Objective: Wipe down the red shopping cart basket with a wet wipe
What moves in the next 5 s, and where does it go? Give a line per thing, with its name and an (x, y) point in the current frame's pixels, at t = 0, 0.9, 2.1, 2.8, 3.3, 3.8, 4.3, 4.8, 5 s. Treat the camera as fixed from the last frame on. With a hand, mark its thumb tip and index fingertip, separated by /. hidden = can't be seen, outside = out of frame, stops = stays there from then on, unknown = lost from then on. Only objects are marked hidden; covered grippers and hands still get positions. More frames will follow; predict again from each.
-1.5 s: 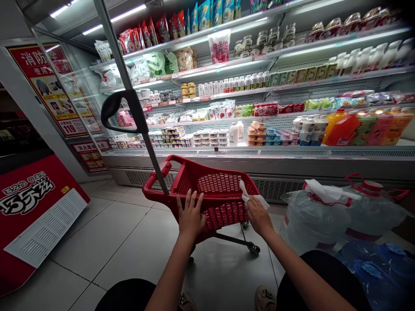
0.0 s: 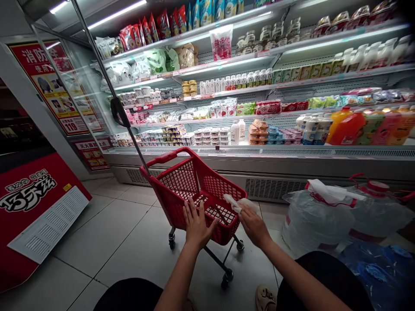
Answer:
red shopping cart: (200, 196) (203, 195) (213, 194) (211, 195) (212, 196) (209, 197) (206, 199) (205, 194) (207, 195)
white wet wipe: (236, 204) (234, 214) (238, 210) (236, 221) (231, 196) (229, 211) (224, 198) (208, 212) (214, 204)
left hand: (216, 218)/(202, 200) (211, 219)/(199, 198) (229, 242)/(226, 217) (221, 234)/(216, 213) (217, 237)/(220, 217) (207, 241)/(215, 223) (197, 239)/(204, 224) (208, 236)/(196, 215) (205, 231)/(206, 216)
right hand: (240, 215)/(234, 207) (236, 231)/(225, 222) (251, 218)/(239, 211) (245, 240)/(233, 228) (239, 207)/(230, 197) (239, 223)/(227, 216) (229, 209)/(221, 199) (212, 229)/(201, 220) (221, 215)/(211, 208)

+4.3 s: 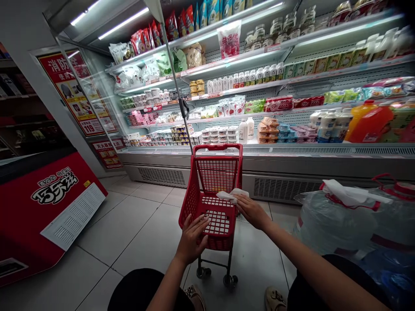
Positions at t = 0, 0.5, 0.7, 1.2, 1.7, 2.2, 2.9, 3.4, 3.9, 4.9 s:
red shopping cart: (213, 197) (213, 192) (215, 192) (219, 193) (222, 194) (228, 193) (230, 195) (229, 195) (227, 195) (226, 192)
white wet wipe: (232, 196) (216, 209) (222, 202) (221, 206) (241, 188) (237, 197) (253, 188) (244, 191) (260, 182) (229, 202)
left hand: (205, 235)/(212, 221) (215, 233)/(204, 212) (213, 227)/(214, 213) (214, 227)/(218, 214) (205, 224)/(212, 210) (215, 223)/(216, 207) (211, 221)/(212, 209) (214, 222)/(213, 208) (211, 224)/(210, 208) (221, 222)/(216, 204)
right hand: (237, 207)/(229, 197) (220, 226)/(209, 217) (228, 213)/(219, 206) (222, 222)/(214, 216) (240, 199)/(234, 193) (236, 210)/(228, 204) (252, 202)/(243, 195) (240, 205)/(235, 199) (255, 194)/(249, 188) (227, 220)/(219, 210)

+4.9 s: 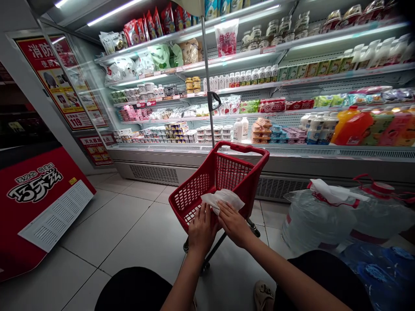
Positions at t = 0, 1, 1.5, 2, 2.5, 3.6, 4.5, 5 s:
white wet wipe: (222, 200) (237, 188) (229, 196) (237, 194) (239, 204) (233, 209) (252, 210) (261, 203)
left hand: (214, 220)/(209, 202) (203, 227)/(209, 213) (219, 221)/(221, 205) (207, 217)/(212, 203) (220, 218)/(221, 202) (220, 229)/(219, 208) (229, 222)/(239, 204) (224, 213)/(231, 193)
right hand: (220, 218)/(212, 208) (236, 202)/(229, 193) (229, 215)/(222, 205) (238, 209)/(231, 199) (234, 225)/(227, 211) (226, 225)/(219, 214) (247, 228)/(239, 216) (250, 215)/(246, 202)

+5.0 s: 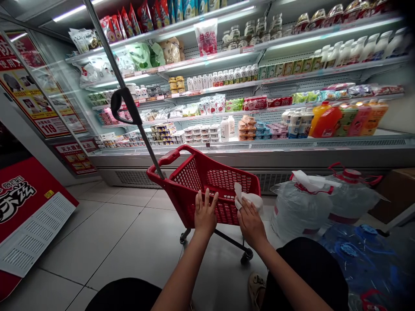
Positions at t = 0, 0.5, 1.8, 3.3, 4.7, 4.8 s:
red shopping cart: (207, 190) (211, 194) (215, 193) (214, 196) (218, 199) (220, 199)
white wet wipe: (247, 200) (249, 199) (221, 193) (221, 196) (190, 190) (191, 191)
left hand: (213, 212)/(218, 192) (191, 210)/(200, 191) (201, 209)/(203, 189) (179, 207)/(184, 190) (175, 208)/(172, 190) (178, 208)/(176, 191)
right hand: (238, 213)/(234, 200) (242, 209)/(237, 195) (212, 203)/(207, 191) (218, 207)/(211, 196) (184, 198)/(183, 184) (184, 196)/(184, 182)

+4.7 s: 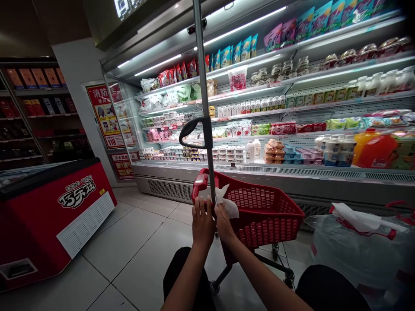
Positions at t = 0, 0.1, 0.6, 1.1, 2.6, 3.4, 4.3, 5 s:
red shopping cart: (250, 213) (251, 213) (250, 211) (248, 210) (233, 208) (230, 207) (233, 205) (235, 202)
white wet wipe: (222, 201) (223, 201) (234, 207) (251, 210) (262, 214) (254, 212) (252, 215) (248, 217)
left hand: (209, 214)/(210, 197) (211, 215)/(213, 199) (220, 219)/(220, 201) (218, 222)/(228, 202) (217, 223)/(223, 205) (214, 222)/(220, 203) (233, 229)/(239, 207) (245, 231)/(244, 211)
right hand: (217, 207)/(216, 195) (217, 205)/(217, 193) (226, 220)/(223, 204) (245, 219)/(240, 206) (262, 224)/(253, 211) (253, 222)/(243, 210) (250, 227)/(242, 212) (254, 234)/(244, 218)

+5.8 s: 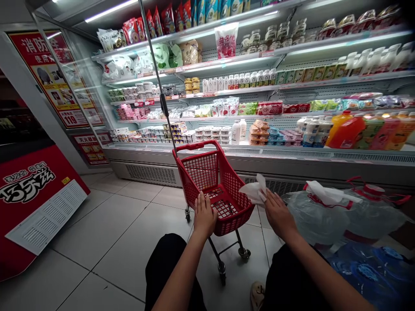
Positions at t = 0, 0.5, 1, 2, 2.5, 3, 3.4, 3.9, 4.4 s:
red shopping cart: (212, 187) (211, 187) (210, 187) (208, 190) (207, 193) (212, 195) (217, 195) (222, 192) (229, 193)
white wet wipe: (255, 190) (231, 211) (225, 214) (224, 215) (221, 197) (226, 217) (232, 197) (219, 207) (221, 204)
left hand: (212, 208)/(207, 194) (208, 209)/(204, 195) (207, 209)/(204, 195) (194, 210)/(194, 198) (203, 218)/(206, 201) (199, 221)/(207, 203) (194, 219)/(203, 201) (210, 217)/(203, 200) (208, 214)/(202, 199)
right hand: (268, 206)/(258, 190) (231, 228)/(219, 216) (223, 228)/(214, 214) (226, 234)/(215, 222) (227, 207)/(220, 199) (225, 235)/(217, 235) (231, 209)/(223, 200) (218, 220)/(208, 211) (217, 218)/(209, 207)

